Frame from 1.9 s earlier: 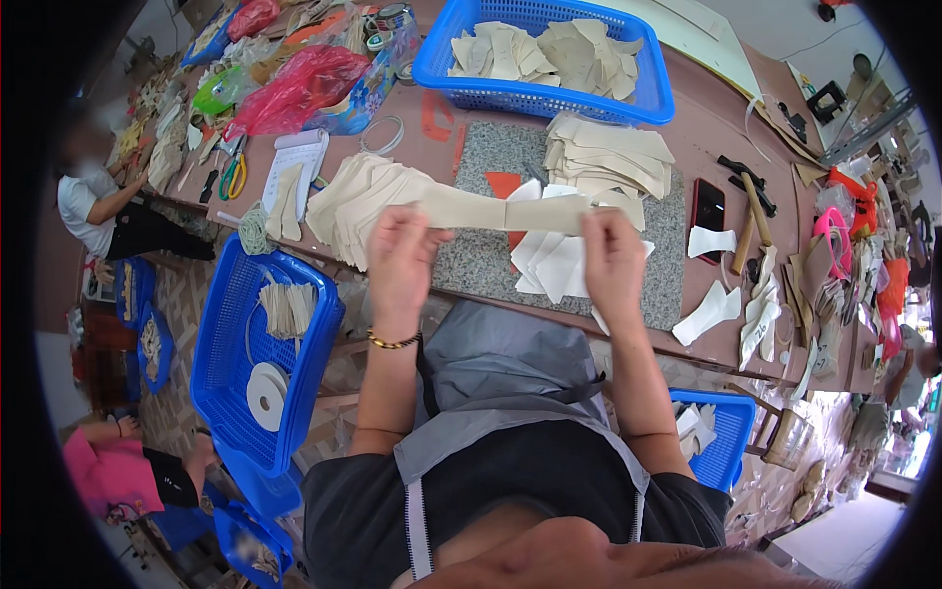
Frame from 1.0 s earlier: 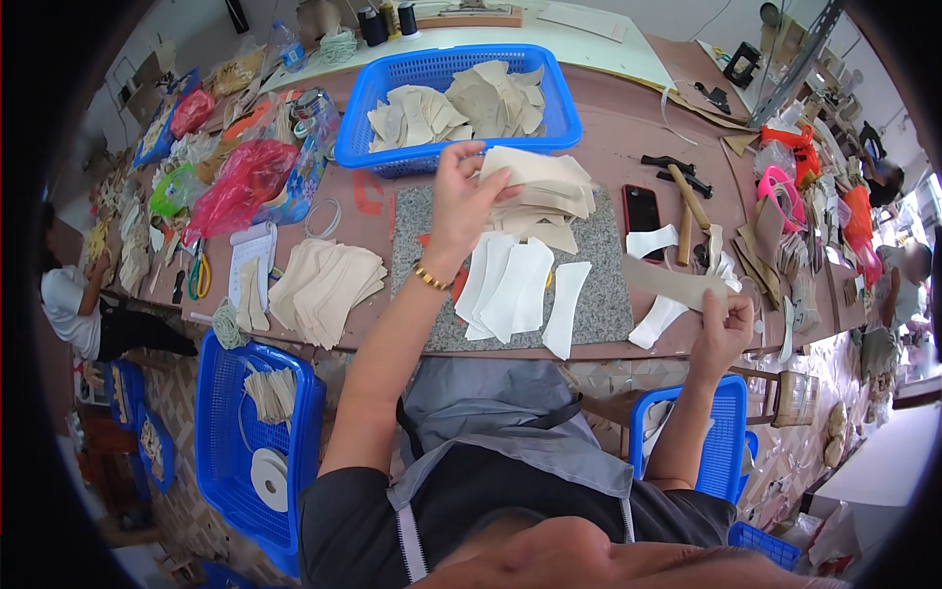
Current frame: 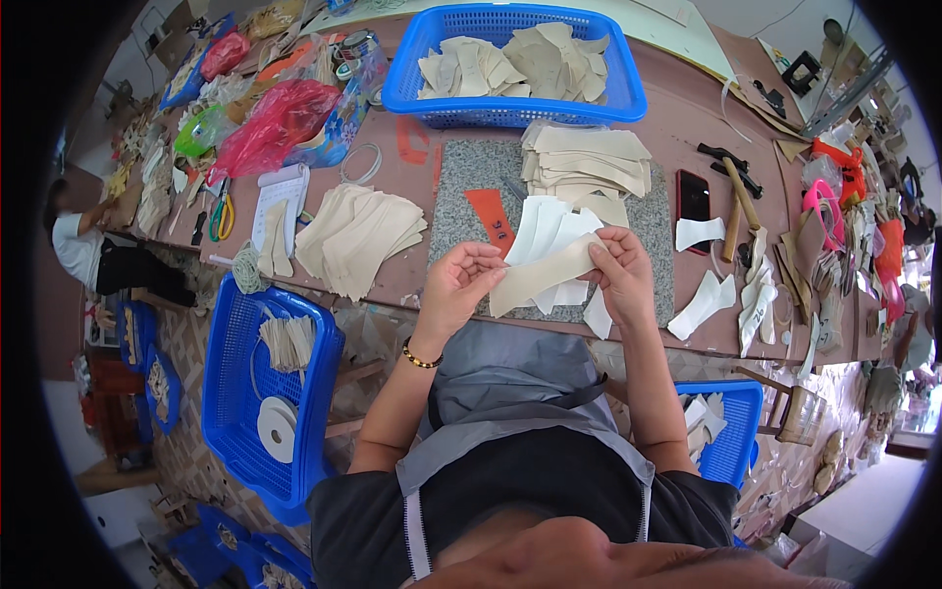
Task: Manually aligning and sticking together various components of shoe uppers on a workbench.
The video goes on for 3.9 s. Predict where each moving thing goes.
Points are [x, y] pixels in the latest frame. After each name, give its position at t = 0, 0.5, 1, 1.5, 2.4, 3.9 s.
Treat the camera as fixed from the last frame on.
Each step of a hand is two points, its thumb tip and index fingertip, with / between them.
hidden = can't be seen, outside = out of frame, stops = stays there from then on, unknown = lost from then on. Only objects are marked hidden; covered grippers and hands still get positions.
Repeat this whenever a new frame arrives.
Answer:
beige shoe lining piece: [545, 272] [379, 233] stops
beige shoe lining piece: hidden hidden hidden hidden [570, 252] [509, 255]
beige shoe lining piece: hidden hidden hidden hidden [570, 255] [512, 258]
left hand: [499, 273]/[495, 252] [347, 244]/[341, 236] [536, 310]/[533, 274] [531, 309]/[532, 278] [524, 277]/[519, 279] [503, 230]/[501, 221]
right hand: [593, 245]/[595, 233] [590, 258]/[589, 245] [571, 294]/[568, 277] [551, 308]/[551, 283] [534, 304]/[526, 288] [520, 274]/[547, 219]

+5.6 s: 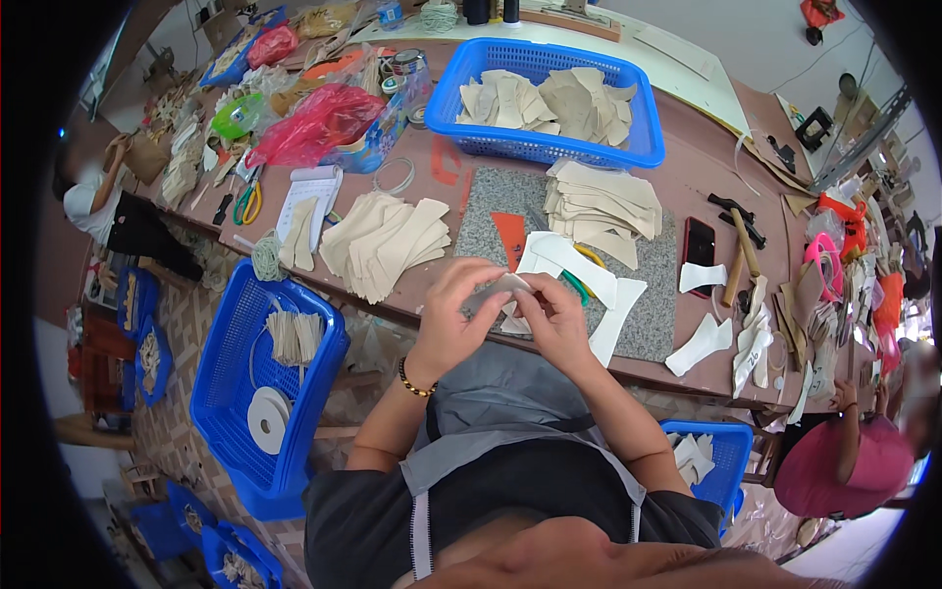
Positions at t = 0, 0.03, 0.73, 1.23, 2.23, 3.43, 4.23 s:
beige shoe lining piece: [497, 290] [496, 291] [506, 287] [505, 284] [516, 282] [498, 279] [404, 215]
beige shoe lining piece: [508, 290] [507, 291] [510, 296] [510, 296] [522, 296] [531, 289] [723, 292]
left hand: [492, 291]/[494, 273] [495, 292]/[498, 276] [494, 296]/[503, 277] [499, 298]/[506, 278] [509, 288]/[508, 280] [504, 279]/[493, 257] [391, 201]/[400, 203]
right hand: [519, 295]/[515, 275] [517, 296]/[513, 275] [509, 297]/[514, 286] [516, 293]/[515, 286] [518, 283]/[523, 282] [521, 276]/[525, 274] [746, 308]/[740, 308]

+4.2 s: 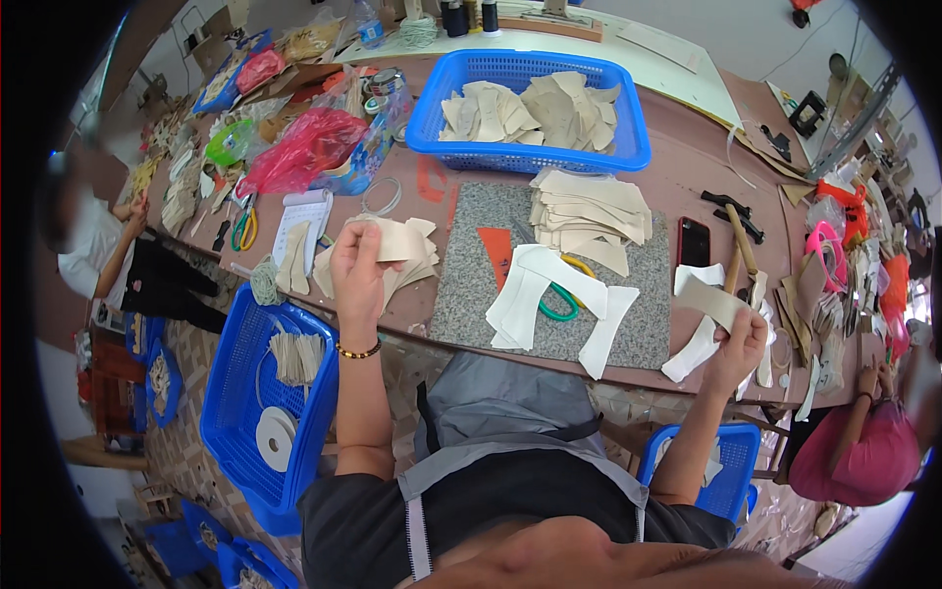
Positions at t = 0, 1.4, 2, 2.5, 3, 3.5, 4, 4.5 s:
beige shoe lining piece: [386, 240] [594, 191] stops
beige shoe lining piece: [712, 302] [393, 267] stops
beige shoe lining piece: [565, 275] [571, 276] [550, 276] [521, 297] [499, 297] [483, 304] [468, 276] [485, 286]
beige shoe lining piece: [565, 278] [571, 279] [550, 279] [524, 300] [501, 300] [485, 307] [469, 279] [488, 289]
left hand: [374, 226]/[383, 227] [369, 283]/[358, 272] [541, 321]/[539, 296] [513, 327]/[522, 307] [480, 316]/[483, 299] [464, 307]/[466, 289] [430, 270]/[425, 254] [479, 316]/[483, 302]
right hand: [744, 311]/[738, 311] [597, 302]/[611, 273] [584, 301]/[583, 285] [551, 295]/[527, 288] [497, 312]/[499, 303] [485, 315]/[490, 296] [499, 312]/[487, 315] [505, 302]/[491, 301]

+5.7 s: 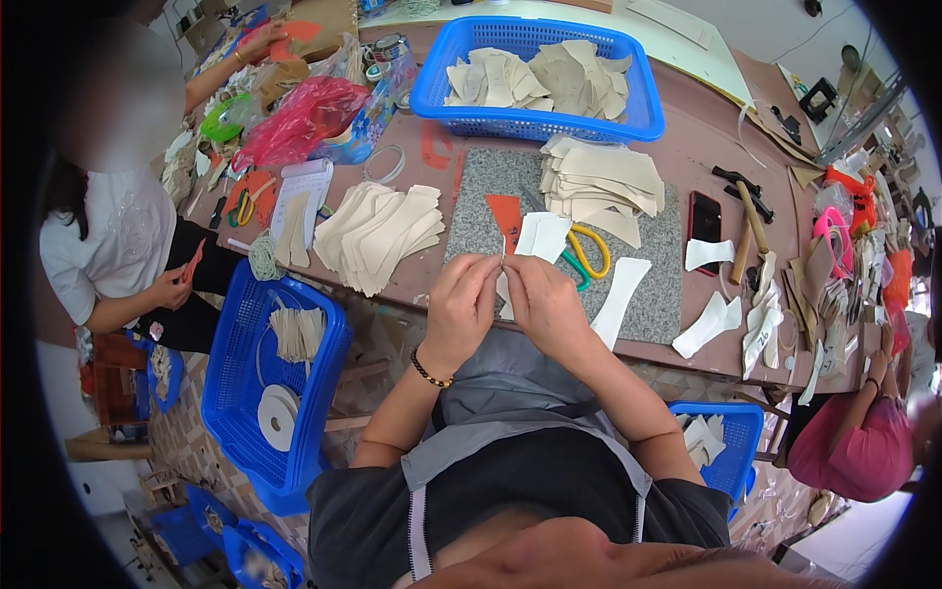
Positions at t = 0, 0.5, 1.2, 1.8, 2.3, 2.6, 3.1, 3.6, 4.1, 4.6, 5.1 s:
beige shoe lining piece: [503, 265] [505, 265] [503, 277] [511, 297] [494, 294] [488, 282] [509, 280] [511, 263] [512, 265] [475, 258] [599, 164]
beige shoe lining piece: [506, 271] [506, 271] [506, 280] [512, 308] [491, 306] [491, 297] [506, 282] [581, 231] [598, 234] [764, 282] [729, 301]
left hand: [492, 274]/[497, 256] [491, 274]/[495, 258] [494, 266]/[496, 256] [515, 275]/[514, 263] [504, 267]/[501, 261] [498, 263]/[496, 257] [530, 270]/[516, 275] [497, 276]/[495, 285] [483, 281]/[480, 294] [477, 257]/[474, 269] [580, 170]/[565, 168]
right hand: [511, 275]/[511, 263] [510, 277]/[512, 267] [508, 276]/[515, 269] [529, 271]/[533, 269] [527, 273]/[533, 269] [536, 260]/[538, 250] [537, 252]/[527, 248] [617, 209]/[602, 208] [648, 214]/[639, 211] [797, 291]/[792, 288] [760, 300]/[768, 286]

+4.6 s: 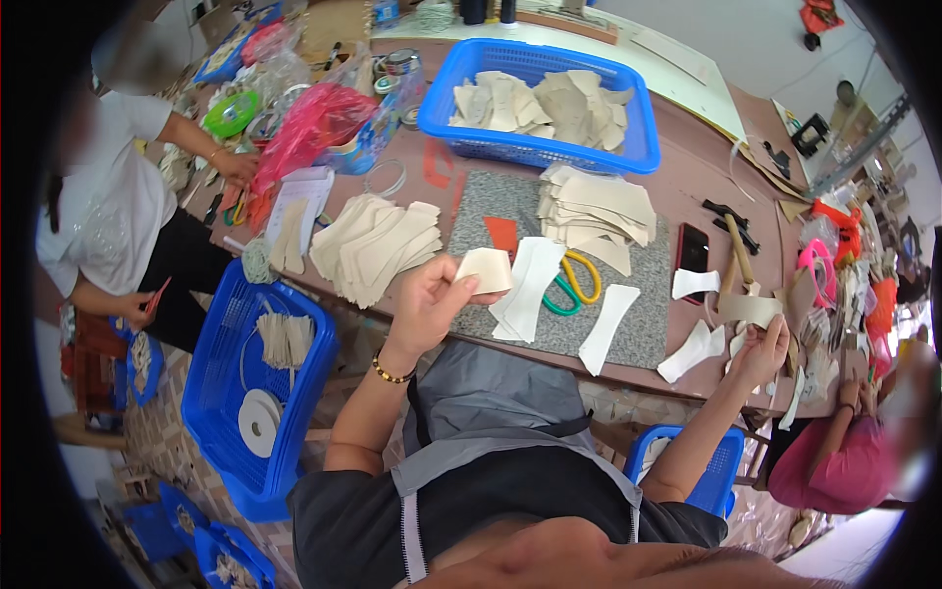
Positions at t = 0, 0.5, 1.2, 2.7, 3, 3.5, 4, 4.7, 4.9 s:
beige shoe lining piece: [484, 271] [597, 193] stops
beige shoe lining piece: [748, 309] [713, 326] [397, 252] stops
pink plastic bag: [313, 128] [313, 128] [313, 128] [348, 122] [349, 111] stops
left hand: [478, 273]/[474, 285] [577, 198]/[563, 195] [328, 224]/[313, 219] [386, 155]/[370, 130] [379, 198]/[366, 180] [348, 274]/[352, 276] [378, 279]/[376, 283] [472, 315]/[464, 310] [504, 321]/[491, 304]
right hand: [779, 319]/[775, 317] [743, 327]/[751, 314] [446, 221]/[452, 208] [453, 253]/[454, 246] [452, 248]/[453, 242] [466, 219]/[468, 212] [556, 567]/outside [606, 514]/[626, 523] [597, 375]/[599, 376]

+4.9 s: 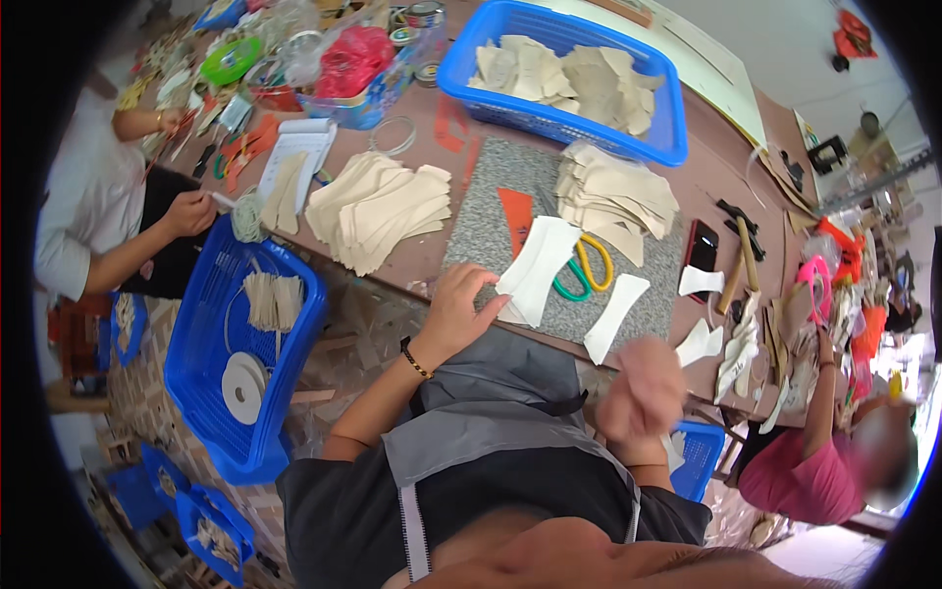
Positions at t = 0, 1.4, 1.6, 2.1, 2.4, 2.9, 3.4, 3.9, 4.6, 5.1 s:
white shoe lining piece: [615, 317] [603, 299] [611, 293] [589, 271] [588, 267] [572, 269] [570, 295] [581, 299] [581, 293] [617, 288]
orange shoe upper pieces: hidden hidden hidden hidden [850, 317] [850, 317] [662, 224] [335, 159] hidden hidden
left hand: [505, 301]/[492, 282] [546, 333]/[560, 322] [549, 319]/[567, 311] [522, 283]/[537, 269] [528, 274]/[535, 248] [514, 271]/[512, 254] [524, 299]/[525, 285] [536, 308]/[537, 290] [555, 307]/[562, 291] [584, 306]/[594, 301]
right hand: [609, 376]/[613, 379] [622, 276]/[632, 267] [638, 280]/[644, 268] [624, 271]/[636, 257] [621, 269]/[631, 258] [713, 298]/[706, 281] [664, 235]/[643, 237] [373, 205]/[369, 205] [571, 316]/[580, 302] [601, 316]/[608, 308]

